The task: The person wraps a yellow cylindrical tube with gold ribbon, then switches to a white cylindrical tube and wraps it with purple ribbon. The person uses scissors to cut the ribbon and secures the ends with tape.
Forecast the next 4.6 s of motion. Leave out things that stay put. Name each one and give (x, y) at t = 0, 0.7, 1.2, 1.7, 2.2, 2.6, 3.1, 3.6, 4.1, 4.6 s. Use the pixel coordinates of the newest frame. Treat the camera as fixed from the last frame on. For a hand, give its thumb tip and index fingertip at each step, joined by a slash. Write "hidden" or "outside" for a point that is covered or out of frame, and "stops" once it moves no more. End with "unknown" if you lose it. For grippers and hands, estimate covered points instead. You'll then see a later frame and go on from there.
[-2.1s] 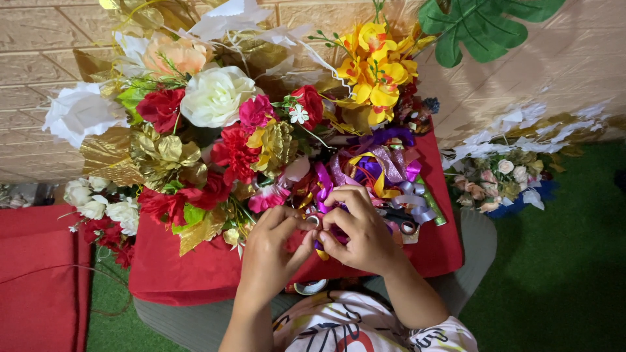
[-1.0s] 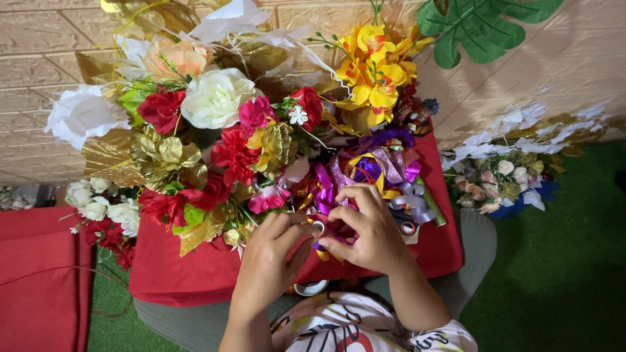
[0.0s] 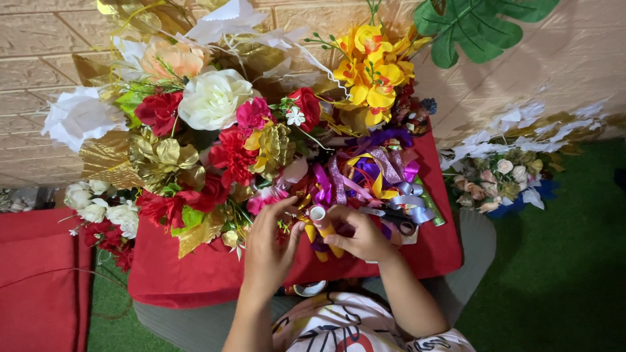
yellow ribbon-wrapped tube: (327, 231) (311, 218) (314, 211) (331, 212) (440, 184) (429, 180) (417, 175) stops
tangled pile of colourful ribbons: (372, 176) (372, 176) (372, 176) (372, 176) (372, 176) (372, 176) (372, 176) (372, 176) (378, 187) (367, 203)
left hand: (304, 225)/(294, 200) (305, 209)/(297, 201) (320, 213)/(313, 203) (355, 238)/(344, 230) (351, 263)/(353, 242) (352, 262)/(352, 243) (349, 257)/(350, 240) (346, 245)/(347, 236) (382, 193)/(367, 154) (368, 203)/(363, 176)
right hand: (325, 237)/(323, 223) (316, 235)/(320, 217) (335, 245)/(337, 228) (355, 236)/(358, 221) (455, 218)/(459, 211) (443, 211)/(450, 199) (419, 209)/(432, 184) (418, 210)/(429, 186) (415, 208)/(427, 187) (413, 202)/(423, 185)

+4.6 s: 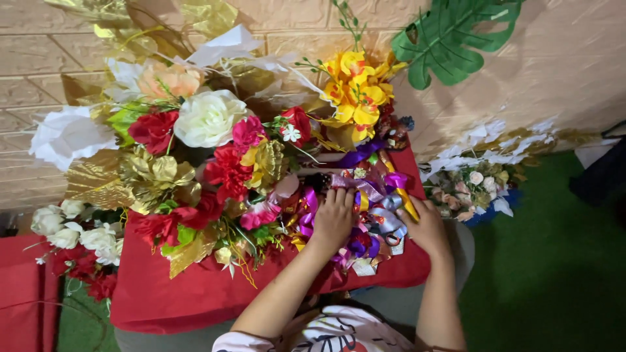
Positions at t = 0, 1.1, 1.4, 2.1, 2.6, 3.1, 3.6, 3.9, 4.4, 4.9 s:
white tube: (328, 171) (324, 172) (324, 172) (329, 180) (373, 183) (420, 194) (411, 206) (369, 222) (248, 258) (263, 267)
tangled pile of colourful ribbons: (360, 215) (357, 231) (356, 232) (357, 234) (358, 234) (360, 231) (360, 221) (356, 214) stops
left hand: (357, 216)/(351, 191) (366, 222)/(349, 205) (365, 221)/(348, 206) (362, 221)/(348, 206) (362, 220)/(348, 205) (356, 220)/(346, 199) (361, 216)/(348, 182) (359, 236)/(361, 204) (250, 263)/(256, 243) (261, 272)/(269, 260)
right hand: (399, 214)/(408, 198) (346, 177)/(342, 174) (345, 178)/(343, 173) (360, 176)/(346, 166) (347, 179)/(349, 176) (397, 205)/(399, 185) (395, 222)/(394, 202) (363, 238)/(364, 223) (347, 252)/(340, 237) (335, 273)/(329, 263)

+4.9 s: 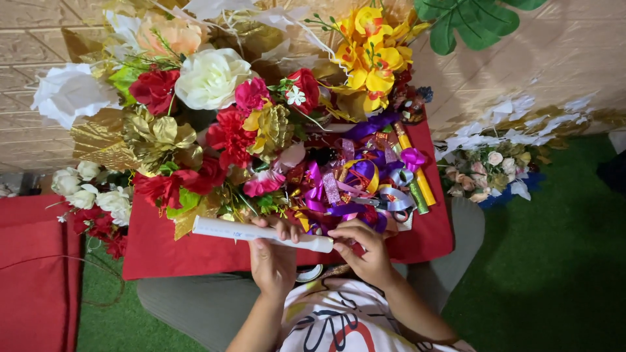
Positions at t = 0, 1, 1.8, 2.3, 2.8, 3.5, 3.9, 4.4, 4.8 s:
white tube: (263, 235) (319, 235) (325, 230) (322, 232) (317, 230) (308, 226) (274, 217) (271, 215) (266, 212)
left hand: (259, 239)/(268, 228) (337, 242)/(339, 236) (340, 240)/(333, 249) (338, 239)/(340, 239) (334, 239)/(335, 238) (321, 238)/(322, 237) (273, 234)/(271, 232) (271, 233)/(267, 224) (269, 232)/(263, 215)
right hand: (335, 244)/(330, 234) (349, 233)/(348, 231) (347, 239)/(346, 237) (346, 234)/(345, 230) (340, 236)/(340, 230) (336, 238)/(333, 230) (375, 216)/(373, 208) (395, 207)/(394, 195) (406, 211)/(402, 199)

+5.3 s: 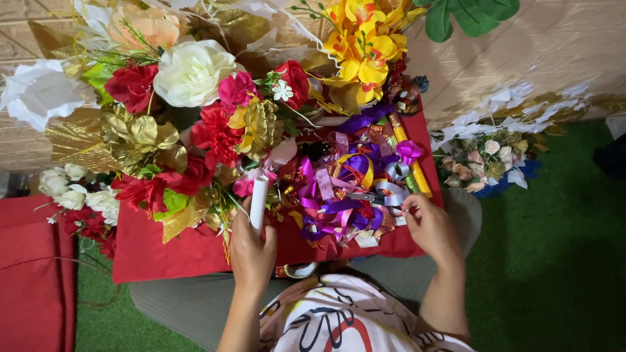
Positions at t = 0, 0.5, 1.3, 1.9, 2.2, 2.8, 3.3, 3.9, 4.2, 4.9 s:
white tube: (257, 208) (255, 210) (242, 215) (239, 225) (232, 234) (240, 230) (247, 229) (249, 227) (248, 226) (287, 220)
black-handled scissors: (374, 198) (374, 198) (401, 199) (292, 246) (259, 239) (250, 239) stops
magenta-purple satin ribbon: (308, 181) (308, 181) (308, 181) (308, 181) (308, 181) (308, 181) (308, 181) (339, 177) (359, 151) (350, 181)
left hand: (263, 227)/(251, 201) (265, 224)/(254, 205) (253, 227)/(248, 225) (253, 236)/(249, 218) (247, 242)/(246, 234) (253, 240)/(251, 228) (260, 238)/(256, 224) (261, 238)/(257, 223) (260, 237)/(258, 220) (302, 227)/(301, 229)
right hand: (405, 217)/(405, 210) (397, 217)/(397, 206) (424, 209)/(438, 193) (321, 254)/(311, 254) (291, 256)/(277, 253) (306, 247)/(292, 243) (317, 220)/(312, 208) (357, 187)/(349, 174) (387, 162)/(387, 156) (379, 189)/(375, 187)

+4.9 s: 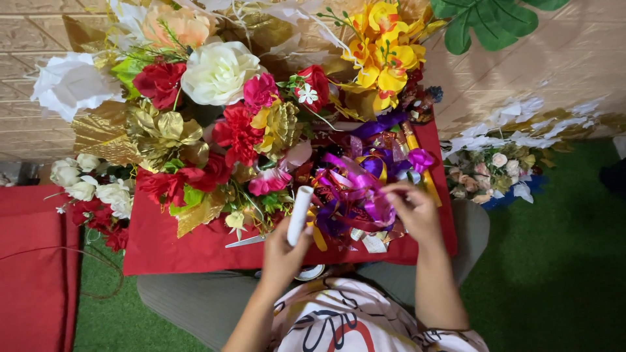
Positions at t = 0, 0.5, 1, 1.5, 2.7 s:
white tube: (297, 222) (308, 231) (274, 234) (268, 237) (214, 267)
magenta-purple satin ribbon: (362, 186) (342, 237) (326, 232) (303, 223) (252, 237)
left hand: (312, 229)/(310, 232) (326, 222)/(324, 232) (290, 227)/(282, 238) (284, 230)/(278, 241) (236, 264)/(236, 259)
right hand: (390, 196)/(385, 193) (369, 228)/(361, 222) (422, 201)/(418, 194) (412, 213)/(422, 195) (343, 226)/(338, 216)

